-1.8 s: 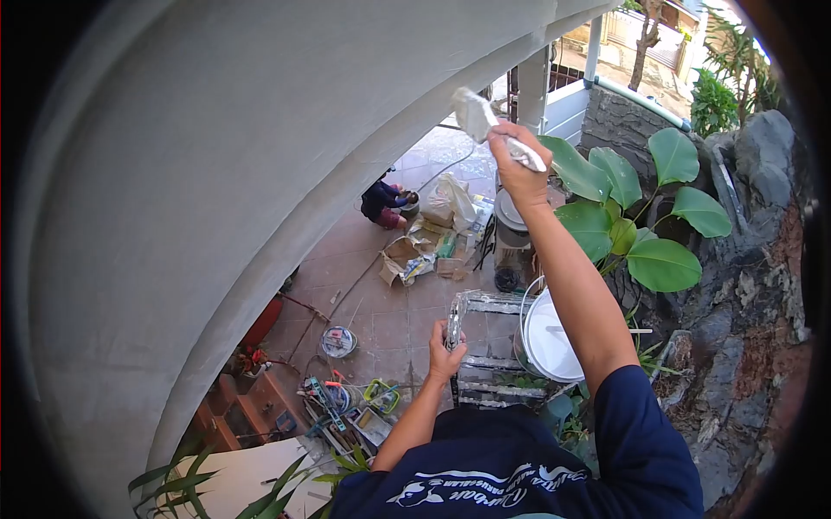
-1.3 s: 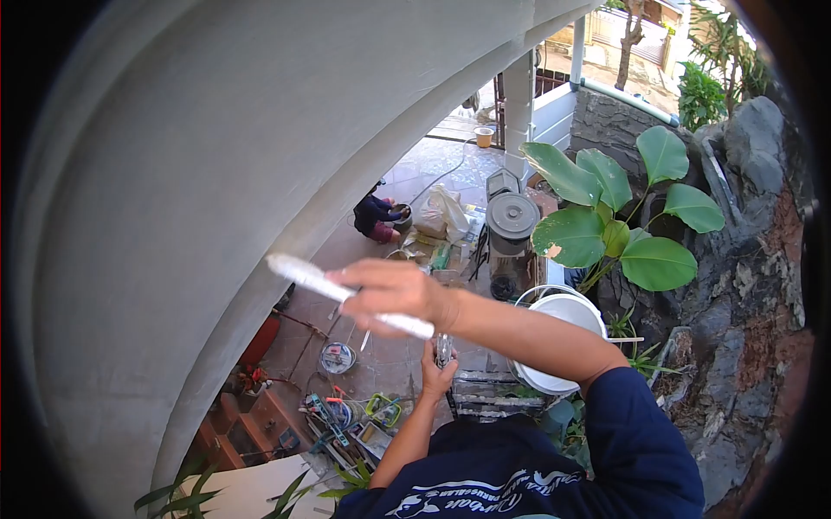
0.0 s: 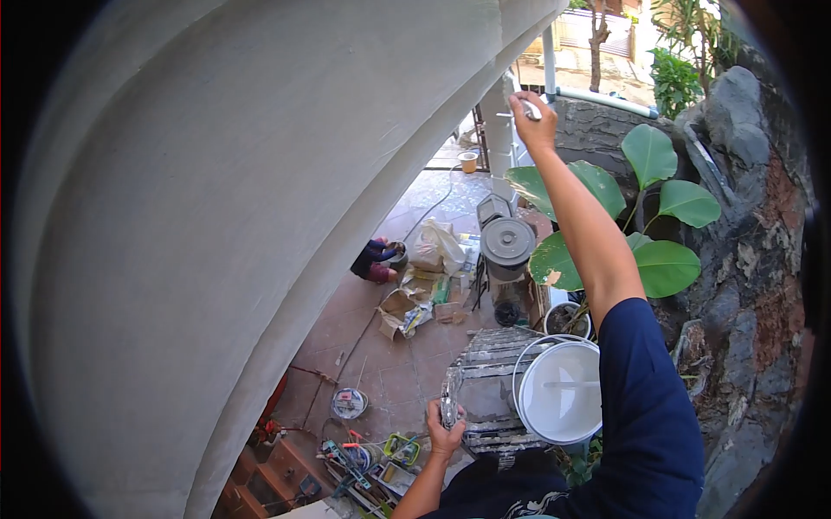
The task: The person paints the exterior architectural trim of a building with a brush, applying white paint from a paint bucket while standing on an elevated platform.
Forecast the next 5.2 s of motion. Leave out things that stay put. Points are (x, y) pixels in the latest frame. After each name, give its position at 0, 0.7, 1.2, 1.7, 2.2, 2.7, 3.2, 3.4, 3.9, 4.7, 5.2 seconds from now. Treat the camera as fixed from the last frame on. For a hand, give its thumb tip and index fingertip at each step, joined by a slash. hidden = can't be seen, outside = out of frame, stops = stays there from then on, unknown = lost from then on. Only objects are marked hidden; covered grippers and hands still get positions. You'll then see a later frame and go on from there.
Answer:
white paintbrush: (522, 100) (306, 440) (464, 183) (303, 478) (588, 391) (559, 390) (586, 391) (588, 378) (372, 337) (376, 321) (318, 434)
right hand: (513, 99)/(516, 95) (328, 459)/(315, 454) (456, 199)/(457, 188) (321, 490)/(309, 489) (584, 390)/(584, 386) (554, 393)/(554, 392) (600, 385)/(594, 379) (601, 384)/(598, 369) (376, 346)/(372, 334) (382, 328)/(381, 322) (331, 449)/(319, 444)

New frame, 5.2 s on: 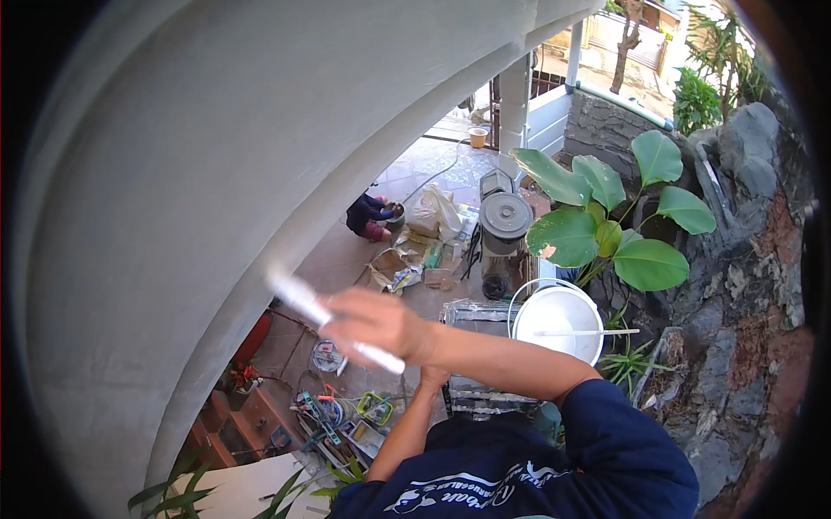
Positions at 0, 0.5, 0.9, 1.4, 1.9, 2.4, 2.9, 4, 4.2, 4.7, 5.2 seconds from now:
white paintbrush: (330, 319) (528, 98) (359, 294) (546, 93) (431, 165) (388, 239) (261, 401) (560, 339) (546, 338) (571, 333) (571, 306)
right hand: (340, 339)/(330, 329) (518, 102)/(520, 96) (373, 321)/(363, 307) (541, 93)/(544, 90) (423, 185)/(422, 174) (391, 250)/(385, 240) (271, 419)/(257, 412) (555, 340)/(557, 336) (540, 340)/(541, 337) (571, 327)/(569, 321) (584, 317)/(583, 301)

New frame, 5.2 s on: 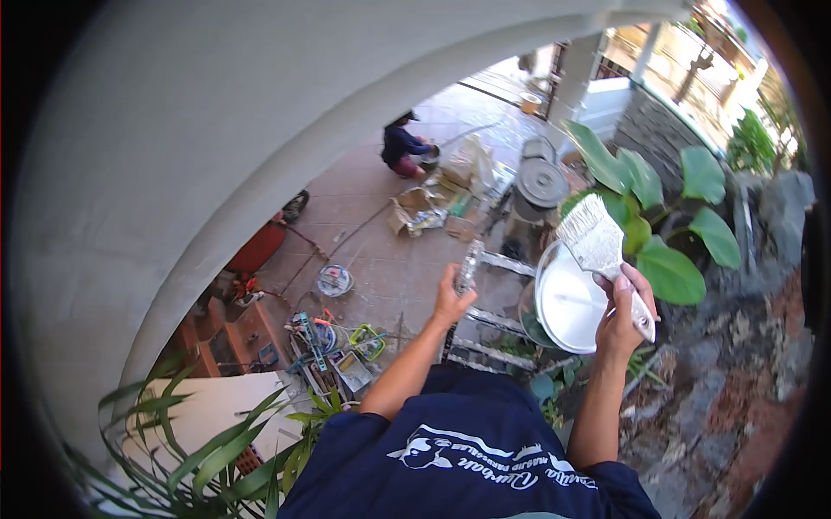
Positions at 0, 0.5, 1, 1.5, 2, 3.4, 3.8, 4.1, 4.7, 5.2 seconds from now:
white paintbrush: (610, 266) (322, 227) (242, 319) (444, 143) (217, 355) (433, 132) (215, 331) (438, 153) (238, 329) (494, 97)
right hand: (621, 280)/(622, 265) (327, 235)/(317, 223) (254, 343)/(237, 329) (445, 154)/(438, 144) (238, 369)/(220, 366) (432, 143)/(426, 132) (235, 345)/(225, 340) (433, 162)/(432, 153) (260, 348)/(252, 342) (485, 111)/(485, 101)

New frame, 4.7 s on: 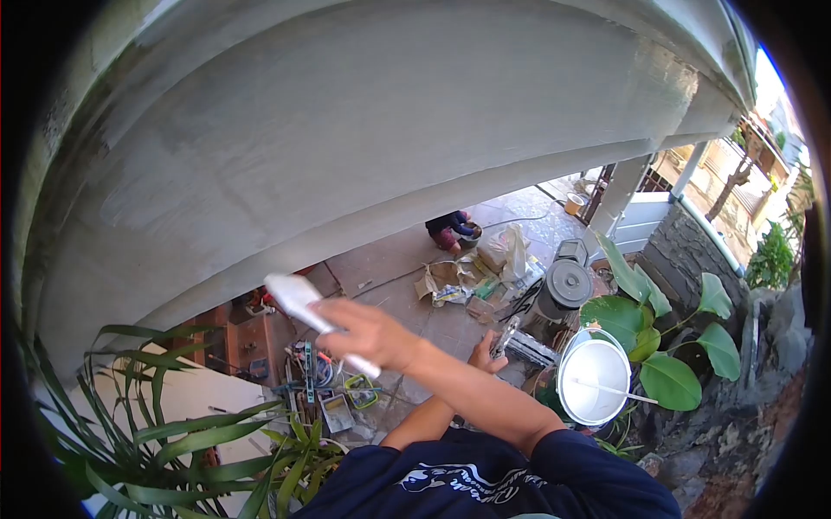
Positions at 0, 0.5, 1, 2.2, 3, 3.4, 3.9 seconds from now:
white paintbrush: (319, 322) (571, 204) (573, 241) (420, 277) (382, 274) (319, 346) (451, 247)
right hand: (334, 345)/(330, 338) (563, 213)/(565, 205) (564, 243)/(569, 242) (415, 289)/(417, 293) (377, 282)/(379, 284) (327, 372)/(317, 368) (462, 256)/(470, 258)

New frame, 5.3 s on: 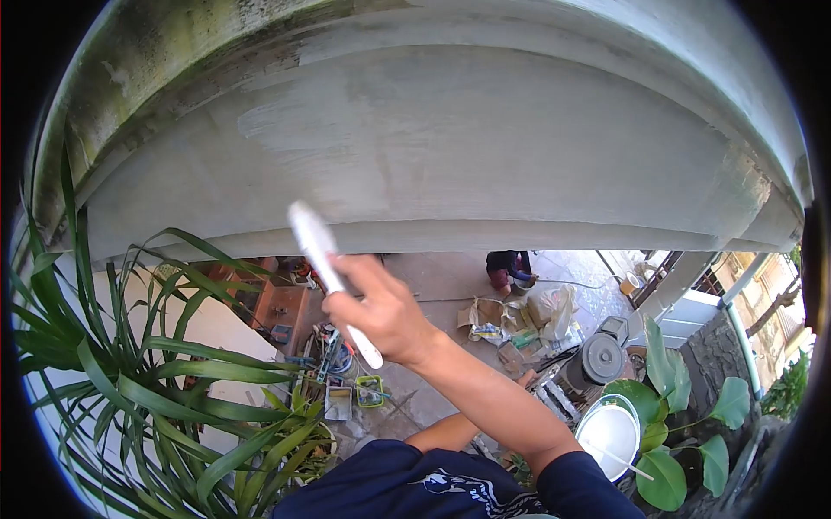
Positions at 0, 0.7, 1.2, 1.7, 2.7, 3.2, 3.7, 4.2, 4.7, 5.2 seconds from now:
white paintbrush: (334, 283) (411, 266) (661, 270) (368, 213) (583, 204) (507, 233) (581, 246) (399, 283) (711, 264) (404, 201)
right hand: (337, 315)/(342, 307) (397, 288)/(406, 280) (655, 271)/(656, 272) (357, 237)/(363, 228) (575, 214)/(579, 212) (490, 243)/(496, 237) (570, 261)/(576, 259) (385, 314)/(399, 308) (703, 262)/(705, 261) (395, 229)/(406, 224)

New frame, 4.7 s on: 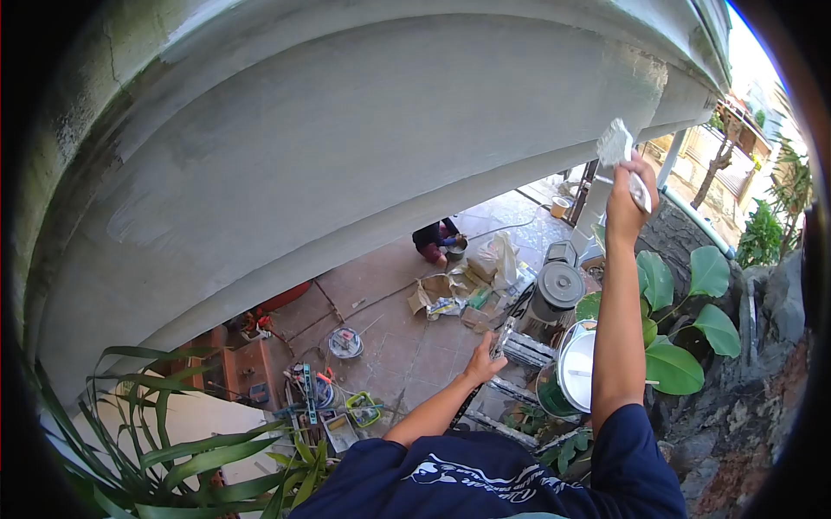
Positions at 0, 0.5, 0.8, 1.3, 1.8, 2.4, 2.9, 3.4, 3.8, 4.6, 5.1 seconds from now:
white paintbrush: (625, 163) (244, 253) (630, 105) (385, 134) (574, 85) (687, 104) (671, 82) (604, 84) (293, 173) (638, 84) (223, 227)
right hand: (615, 164)/(617, 163) (248, 284)/(255, 275) (627, 105)/(631, 101) (372, 161)/(383, 151) (568, 87)/(572, 79) (681, 99)/(684, 99) (663, 81)/(664, 76) (589, 95)/(591, 82) (284, 225)/(298, 207) (633, 84)/(636, 75) (244, 292)/(258, 273)

